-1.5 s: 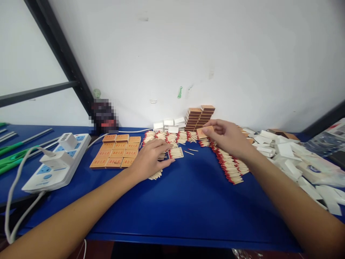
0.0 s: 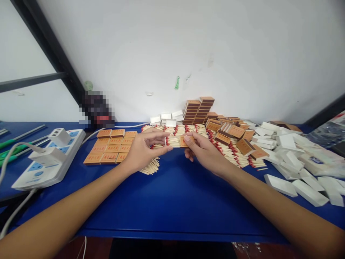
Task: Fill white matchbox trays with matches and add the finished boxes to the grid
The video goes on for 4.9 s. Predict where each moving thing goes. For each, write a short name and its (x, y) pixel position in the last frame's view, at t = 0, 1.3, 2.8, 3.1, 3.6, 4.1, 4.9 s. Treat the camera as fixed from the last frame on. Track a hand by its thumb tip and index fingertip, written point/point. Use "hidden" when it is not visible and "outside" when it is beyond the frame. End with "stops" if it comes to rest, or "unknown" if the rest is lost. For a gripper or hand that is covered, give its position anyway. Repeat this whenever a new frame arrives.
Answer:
orange matchbox sleeve: (183, 141) (134, 130) hidden hidden (131, 133) stops
white matchbox tray: hidden hidden (178, 117) (170, 121) (179, 165) stops
left hand: (174, 149)/(173, 135) (131, 131)/(128, 126) (155, 138)/(153, 139) (159, 140)/(157, 140) (176, 174)/(173, 164) (181, 173)/(183, 164) (180, 173)/(178, 169)
right hand: (183, 135)/(181, 141) (187, 137)/(182, 134) (176, 120)/(177, 119) (175, 116)/(176, 118) (185, 152)/(185, 154) (194, 145)/(197, 147) (193, 144)/(195, 146)

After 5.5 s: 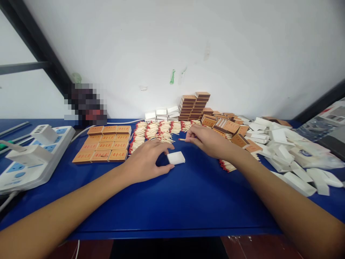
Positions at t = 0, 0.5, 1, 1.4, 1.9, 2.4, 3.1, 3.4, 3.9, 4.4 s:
pair of red-tipped matches: (183, 140) (175, 154) hidden hidden hidden hidden hidden hidden hidden hidden
small bunch of red-tipped matches: hidden hidden hidden (189, 131) (180, 137) (173, 155) (175, 156) (175, 156) hidden hidden
red-tipped match: hidden hidden hidden hidden hidden hidden (180, 140) (188, 147) (174, 158) hidden
left hand: (172, 165)/(175, 150) (169, 159)/(174, 139) (170, 162)/(177, 144) (170, 162)/(176, 143) (169, 159)/(174, 138) (169, 160)/(173, 132) (168, 158)/(175, 131) (168, 158)/(176, 131) (168, 161)/(178, 132) (168, 159)/(180, 132)
right hand: (188, 139)/(189, 142) (179, 150)/(180, 152) (192, 130)/(193, 131) (191, 130)/(193, 134) (183, 140)/(187, 144) (177, 152)/(179, 154) (184, 142)/(187, 144) (193, 147)/(197, 148) (177, 155)/(172, 160) (177, 155)/(176, 156)

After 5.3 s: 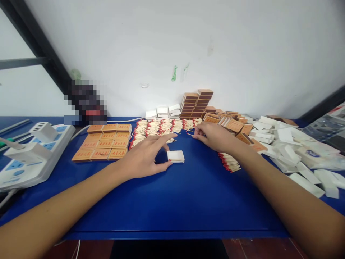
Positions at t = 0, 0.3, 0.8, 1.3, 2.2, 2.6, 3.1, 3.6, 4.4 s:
small bunch of red-tipped matches: (190, 134) (190, 133) (185, 139) (174, 154) hidden hidden hidden hidden hidden
right hand: (193, 135)/(196, 138) (192, 132)/(193, 132) (191, 137)/(194, 141) (179, 152)/(182, 154) (190, 129)/(189, 131) (189, 130)/(190, 134) (189, 133)/(189, 134) (190, 133)/(189, 133) (195, 138)/(194, 137)

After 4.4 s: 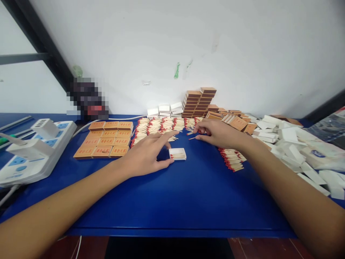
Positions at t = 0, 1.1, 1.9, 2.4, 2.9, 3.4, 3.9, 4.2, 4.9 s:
small bunch of red-tipped matches: (192, 138) (189, 139) (190, 139) (190, 139) (189, 139) (179, 145) hidden hidden hidden
right hand: (197, 137)/(197, 136) (194, 134)/(201, 137) (193, 133)/(198, 138) (195, 135)/(197, 139) (194, 136)/(195, 140) (184, 142)/(186, 147) (189, 139)/(193, 141) (187, 140)/(188, 144) (195, 133)/(198, 136)

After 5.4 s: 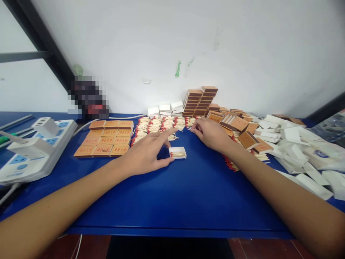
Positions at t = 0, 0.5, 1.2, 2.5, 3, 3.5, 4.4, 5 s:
small bunch of red-tipped matches: (188, 129) (186, 130) (203, 133) (174, 144) (178, 151) (178, 152) hidden hidden
right hand: (193, 129)/(194, 131) (189, 131)/(191, 134) (208, 133)/(210, 134) (184, 142)/(185, 146) (182, 145)/(176, 147) (185, 145)/(187, 150) (185, 131)/(184, 131) (186, 130)/(187, 132)

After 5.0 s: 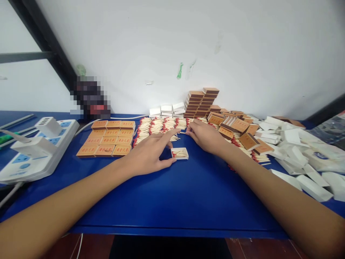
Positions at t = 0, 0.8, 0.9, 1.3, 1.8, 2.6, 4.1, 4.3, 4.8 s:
small bunch of red-tipped matches: (183, 132) (185, 137) (185, 136) (186, 137) (184, 138) (177, 150) hidden hidden hidden
small bunch of red-tipped matches: hidden hidden hidden hidden hidden hidden (190, 136) (189, 136) (181, 144)
right hand: (188, 131)/(188, 133) (190, 135)/(191, 138) (191, 135)/(192, 138) (191, 137)/(193, 140) (191, 137)/(192, 139) (184, 148)/(184, 152) (195, 132)/(197, 136) (192, 134)/(194, 136) (186, 140)/(188, 145)

